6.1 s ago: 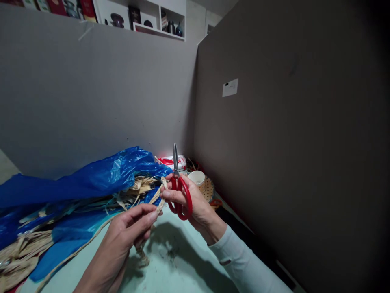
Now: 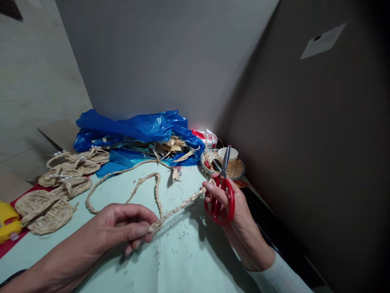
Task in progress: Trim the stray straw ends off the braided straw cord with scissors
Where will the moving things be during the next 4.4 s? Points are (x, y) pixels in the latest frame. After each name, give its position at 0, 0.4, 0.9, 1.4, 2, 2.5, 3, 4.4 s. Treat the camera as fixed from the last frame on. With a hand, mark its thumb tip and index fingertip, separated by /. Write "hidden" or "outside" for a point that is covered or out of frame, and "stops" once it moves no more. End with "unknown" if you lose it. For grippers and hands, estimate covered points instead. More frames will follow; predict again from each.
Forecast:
red-handled scissors: (222, 186) (214, 191) (205, 201) (177, 221) (180, 219) (180, 220) (205, 201) (214, 196)
braided straw cord: (171, 213) (171, 213) (171, 216) (160, 202) (163, 202) (164, 206) (167, 211) (167, 217)
left hand: (157, 225)/(155, 227) (161, 223)/(157, 227) (161, 223)/(167, 218) (149, 214)/(146, 211) (151, 220)/(145, 225) unknown
right hand: (206, 182)/(213, 177) (196, 189)/(206, 182) (185, 195)/(194, 189) (185, 233)/(177, 217) (186, 225)/(178, 209) (190, 224)/(178, 216) (189, 192)/(194, 196) (194, 196)/(204, 184)

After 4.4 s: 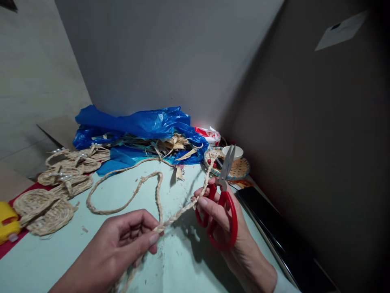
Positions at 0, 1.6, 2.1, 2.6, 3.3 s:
red-handled scissors: (221, 197) (185, 222) (184, 223) (195, 215) (183, 220)
braided straw cord: (172, 219) hidden hidden hidden (172, 228)
right hand: (201, 197)/(210, 184) (195, 226)/(182, 211) (195, 224)/(183, 211) (193, 215)/(189, 214) (169, 237)/(180, 214)

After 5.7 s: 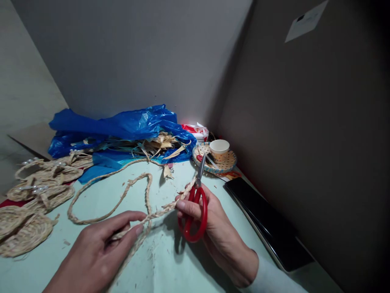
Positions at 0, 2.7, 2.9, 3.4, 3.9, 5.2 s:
red-handled scissors: (196, 199) (184, 214) (196, 200) (209, 191) (195, 200) (173, 220)
braided straw cord: (161, 212) (146, 207) (155, 213) (165, 218) (148, 215) (148, 203)
right hand: (178, 201)/(189, 193) (180, 220)/(182, 221) (176, 201)/(187, 195) (186, 188)/(199, 183) (180, 200)/(186, 192) (184, 221)/(177, 224)

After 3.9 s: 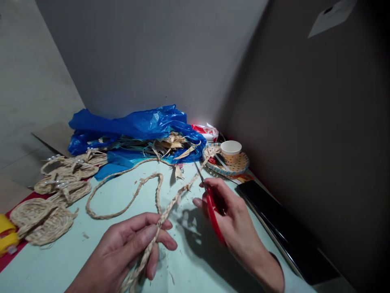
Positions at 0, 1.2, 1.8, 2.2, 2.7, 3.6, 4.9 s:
red-handled scissors: (210, 202) (187, 221) (187, 222) (187, 222) (186, 224) (204, 211) (196, 209)
braided straw cord: (165, 215) (164, 202) (165, 204) (166, 203) (172, 207) (178, 224) (167, 218)
left hand: (169, 220)/(171, 227) (163, 221)/(167, 245) (159, 218)/(158, 250) (162, 217)/(160, 236) (164, 224)/(156, 256) (183, 234)/(177, 247) (165, 225)/(167, 224)
right hand: (195, 202)/(200, 194) (198, 223)/(191, 225) (199, 228)/(189, 225) (197, 229)/(189, 224) (199, 232)/(189, 226) (182, 214)/(194, 199) (199, 218)/(193, 209)

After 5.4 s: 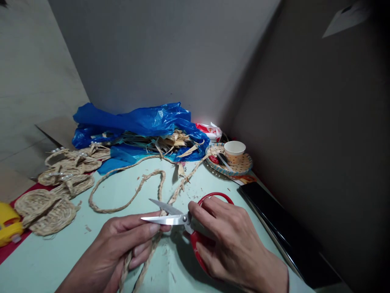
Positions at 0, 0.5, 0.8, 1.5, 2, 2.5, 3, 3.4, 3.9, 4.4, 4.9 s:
red-handled scissors: (190, 222) (190, 223) (189, 222) (212, 202) (251, 179) (245, 180) (251, 179) (241, 180) (256, 174) (261, 170) (240, 174)
braided straw cord: (169, 209) (167, 203) (168, 203) (193, 234) (169, 184) (172, 195) (172, 185) (168, 181) (173, 188) (177, 196) (167, 177)
right hand: (200, 233)/(191, 222) (200, 221)/(191, 216) (198, 222)/(190, 218) (194, 196)/(200, 193) (235, 171)/(240, 169) (227, 174)/(233, 171) (233, 172)/(237, 170) (226, 175)/(230, 172) (244, 163)/(248, 165) (248, 159)/(252, 161) (225, 169)/(231, 168)

